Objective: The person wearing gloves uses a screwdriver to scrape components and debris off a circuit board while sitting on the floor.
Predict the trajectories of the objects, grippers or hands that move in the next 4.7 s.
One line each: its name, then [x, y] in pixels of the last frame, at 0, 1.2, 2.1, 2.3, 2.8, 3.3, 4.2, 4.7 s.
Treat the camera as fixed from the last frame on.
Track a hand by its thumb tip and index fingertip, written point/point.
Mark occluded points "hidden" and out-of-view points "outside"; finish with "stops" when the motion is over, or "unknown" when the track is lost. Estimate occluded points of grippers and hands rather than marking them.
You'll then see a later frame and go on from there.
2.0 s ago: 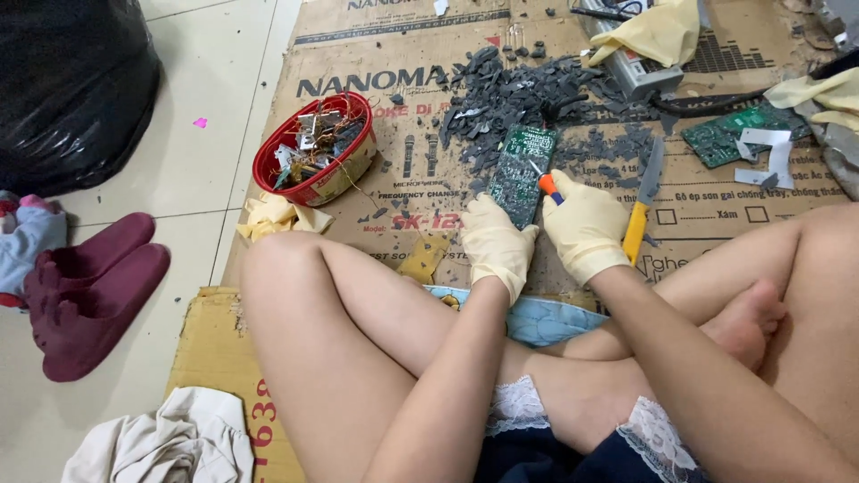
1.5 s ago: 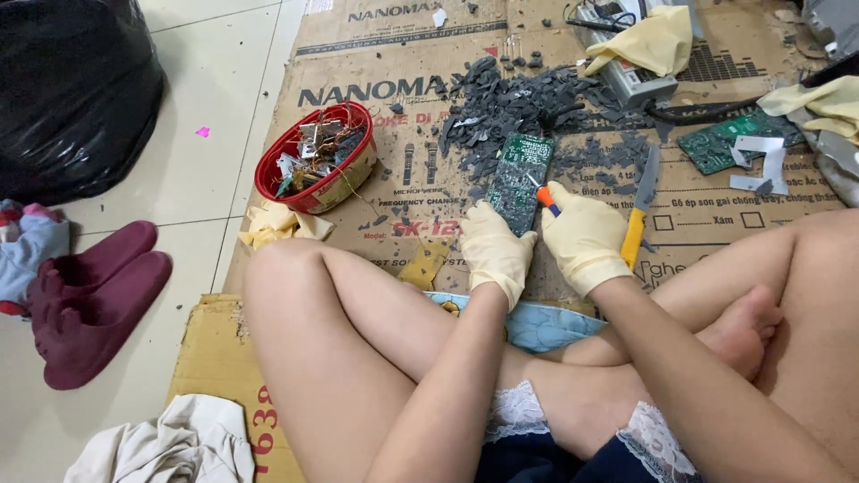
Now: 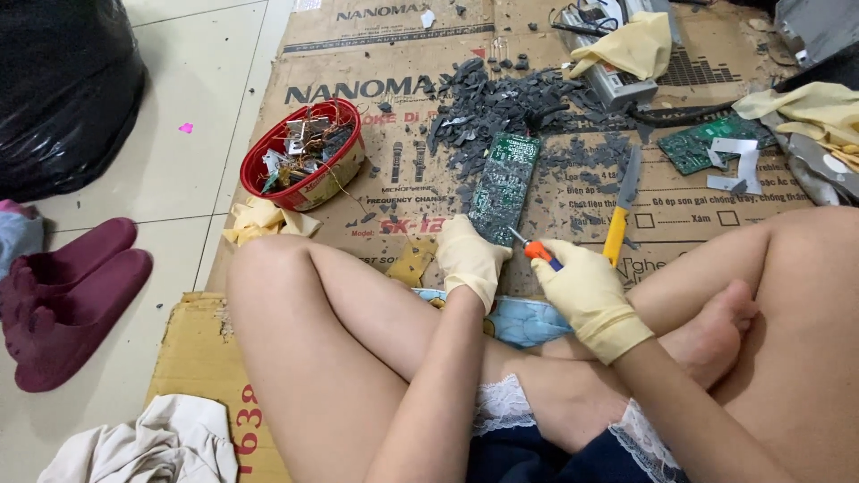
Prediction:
orange and blue screwdriver: [536, 250] [534, 242] [538, 235] [540, 240] [539, 241] [537, 236] [537, 233] [541, 230]
right hand: [535, 264]/[542, 246] [534, 255]/[537, 232] [536, 244]/[541, 243] [541, 252]/[545, 253] [538, 251]/[544, 250] [533, 246]/[544, 242] [536, 243]/[542, 241] [538, 239]/[546, 236]

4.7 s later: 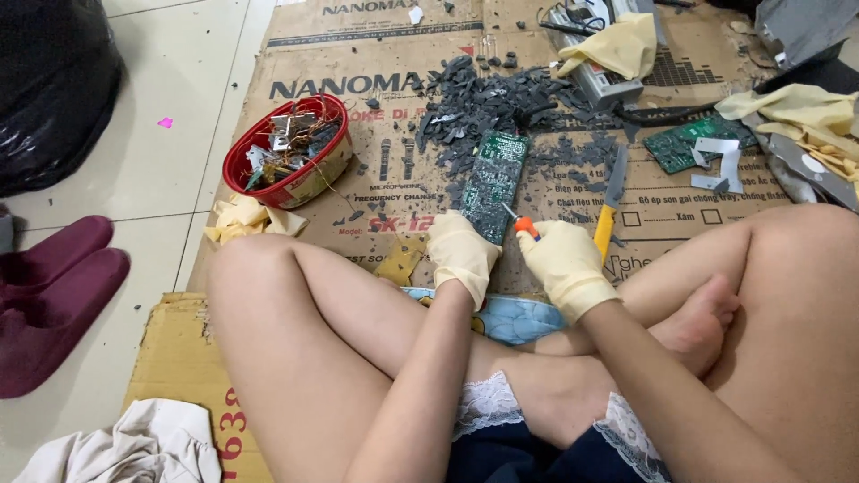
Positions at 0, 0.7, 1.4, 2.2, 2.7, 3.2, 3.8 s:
orange and blue screwdriver: [525, 227] [507, 249] [506, 241] [511, 243] [514, 239] [514, 234] [502, 243]
right hand: [522, 236]/[529, 233] [506, 261]/[513, 252] [503, 253]/[512, 244] [506, 250]/[516, 243] [511, 247]/[521, 242] [511, 246]/[521, 237] [497, 253]/[507, 242]

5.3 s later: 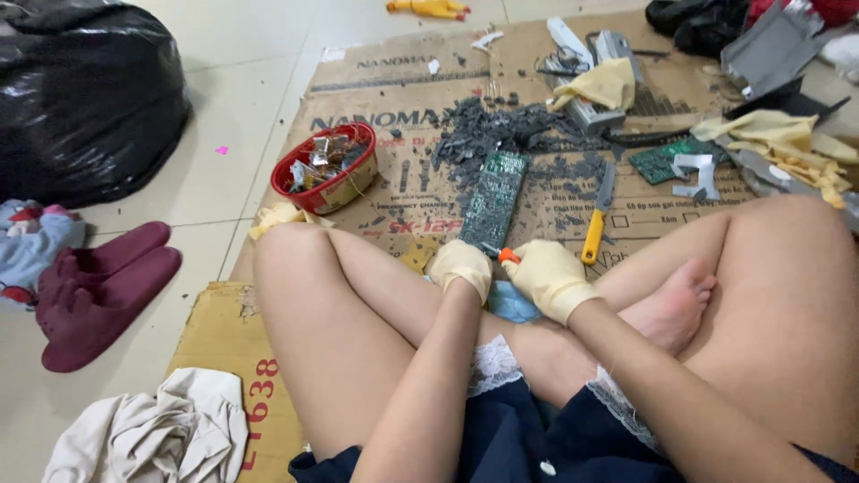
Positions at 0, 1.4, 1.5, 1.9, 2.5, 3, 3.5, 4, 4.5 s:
left hand: [474, 261]/[464, 258] [470, 268]/[465, 268] [471, 270]/[467, 270] [471, 275]/[467, 275] [474, 272]/[467, 270] [482, 274]/[482, 271] [484, 272]/[483, 271] [480, 271]/[481, 273] [446, 271]/[430, 268]
right hand: [504, 263]/[509, 259] [506, 267]/[514, 267] [508, 265]/[516, 267] [505, 267]/[509, 267] [506, 263]/[513, 260] [506, 267]/[515, 266] [512, 265]/[518, 264] [513, 266]/[520, 268] [529, 282]/[534, 281]

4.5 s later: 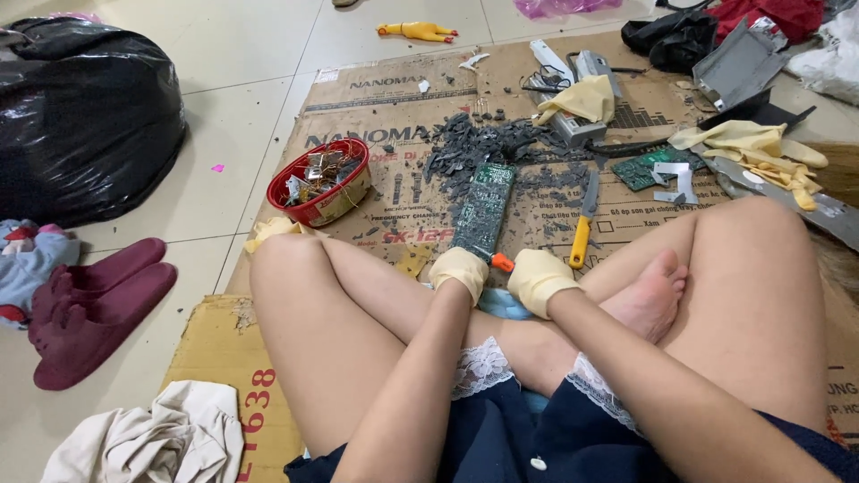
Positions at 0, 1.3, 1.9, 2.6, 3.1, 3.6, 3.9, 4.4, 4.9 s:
left hand: [435, 275]/[420, 272] [471, 273]/[472, 275] [469, 275]/[472, 278] [471, 274]/[472, 278] [472, 286]/[472, 287] [467, 277]/[471, 280] stops
right hand: [516, 280]/[521, 280] [517, 274]/[525, 268] [522, 274]/[532, 267] [518, 278]/[525, 271] [521, 275]/[530, 269] [525, 273]/[537, 266] [522, 268]/[534, 265] [512, 272]/[524, 269] [512, 265]/[525, 261]

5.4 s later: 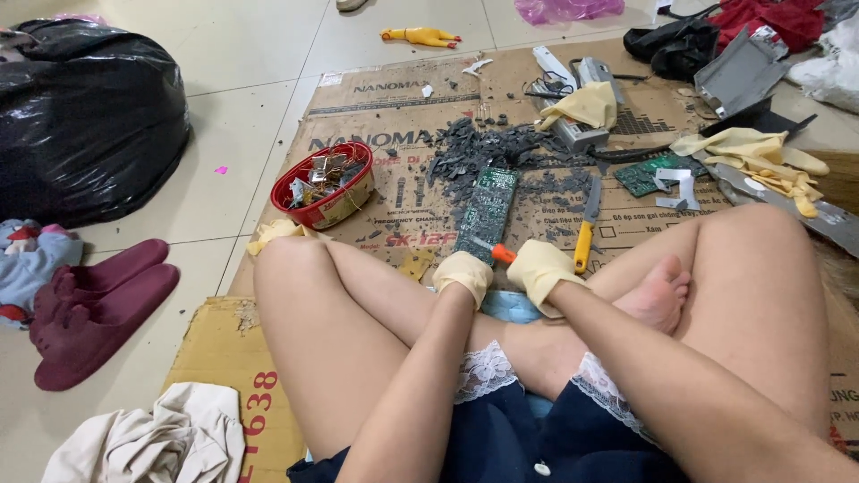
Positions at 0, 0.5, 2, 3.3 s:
right hand: [519, 268]/[527, 265] [512, 265]/[510, 261] [497, 257]/[497, 241] [520, 265]/[510, 248]

